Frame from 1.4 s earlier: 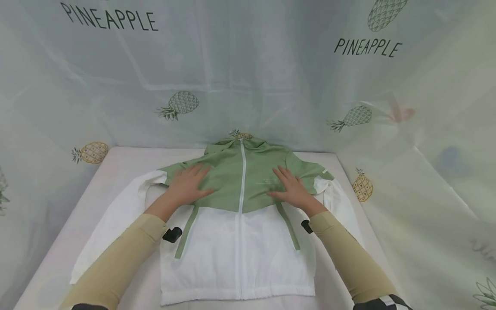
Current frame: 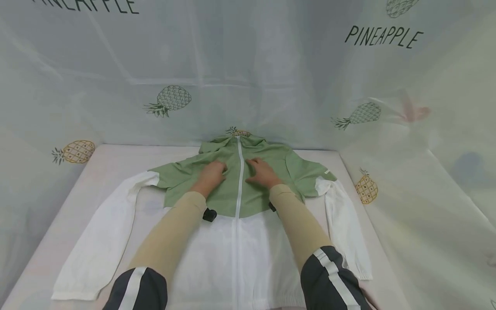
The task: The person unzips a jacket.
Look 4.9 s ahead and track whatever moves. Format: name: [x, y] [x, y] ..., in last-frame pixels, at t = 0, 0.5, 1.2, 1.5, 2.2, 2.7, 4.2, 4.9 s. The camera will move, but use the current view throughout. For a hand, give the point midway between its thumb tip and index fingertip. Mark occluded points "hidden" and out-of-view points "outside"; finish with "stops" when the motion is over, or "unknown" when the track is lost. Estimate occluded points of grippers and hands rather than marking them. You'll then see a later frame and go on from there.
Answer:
green and white zip-up jacket: [237, 218] [237, 217] [236, 204] [236, 209] [235, 210] stops
left hand: [225, 176] [225, 176] [225, 165] [223, 172] [226, 178] [232, 157] [234, 143] [238, 142]
right hand: [247, 170] [249, 170] [252, 158] [251, 165] [244, 169] [243, 157] [240, 154] [242, 145]

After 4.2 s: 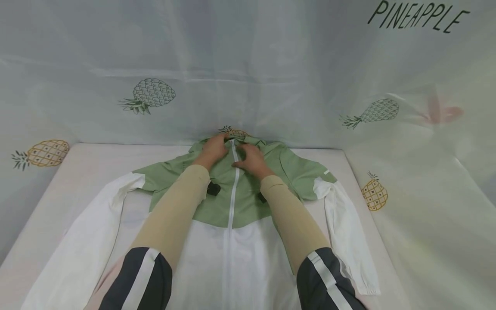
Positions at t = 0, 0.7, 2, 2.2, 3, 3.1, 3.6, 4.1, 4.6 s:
left hand: [228, 142] [232, 141] [233, 148] [233, 147] [233, 142] [232, 141] [230, 132] [216, 122] [216, 127]
right hand: [235, 155] [237, 146] [239, 145] [239, 144] [238, 150] [238, 152] [237, 160] [238, 175] [239, 180]

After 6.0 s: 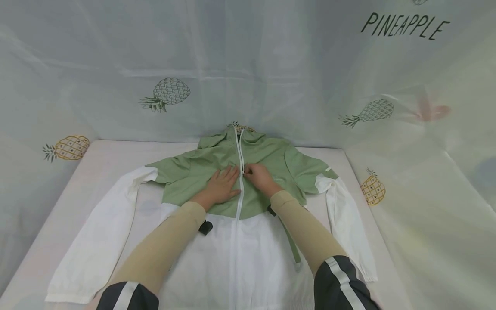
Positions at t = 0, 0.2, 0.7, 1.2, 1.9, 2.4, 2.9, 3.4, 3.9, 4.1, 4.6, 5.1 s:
green and white zip-up jacket: [237, 218] [238, 214] [240, 206] [240, 205] [241, 205] [241, 207] [244, 209] [243, 210] [242, 216] [243, 217] [242, 216] [242, 206]
left hand: [240, 181] [240, 178] [240, 170] [241, 169] [240, 168] [241, 168] [241, 168] [242, 179] [241, 199] [242, 207] [241, 212] [241, 201]
right hand: [246, 177] [246, 173] [245, 165] [244, 165] [247, 178] [248, 189] [249, 202] [248, 203] [246, 205] [246, 207] [247, 206] [247, 196]

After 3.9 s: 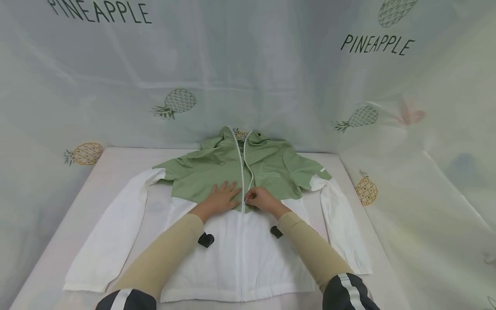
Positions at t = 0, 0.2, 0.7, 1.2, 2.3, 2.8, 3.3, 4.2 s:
green and white zip-up jacket: [243, 213] [243, 214] [242, 213] [242, 204] [242, 196] stops
left hand: [242, 197] [242, 204] [241, 209] [241, 200] unknown
right hand: [246, 203] [246, 205] [247, 204] [247, 195] [245, 189] [245, 194] [246, 203] [246, 219]

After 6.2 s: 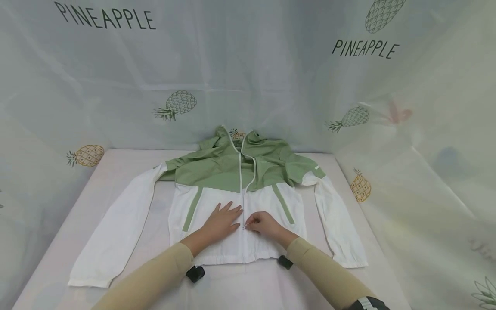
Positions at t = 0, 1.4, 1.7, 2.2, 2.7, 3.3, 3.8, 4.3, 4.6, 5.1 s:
right hand: [247, 230] [247, 222] [247, 226] [248, 234] [247, 242] [247, 248] stops

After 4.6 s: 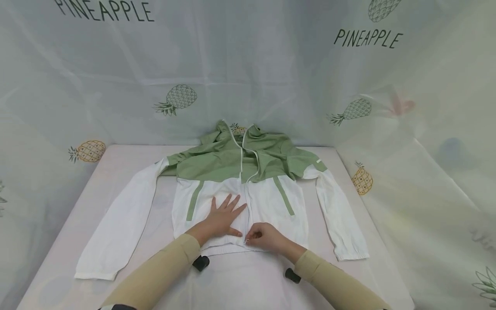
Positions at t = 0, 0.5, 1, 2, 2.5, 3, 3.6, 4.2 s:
left hand: [244, 223] [246, 235] [243, 244] [244, 237] [243, 235] [242, 236] [241, 245] [234, 252]

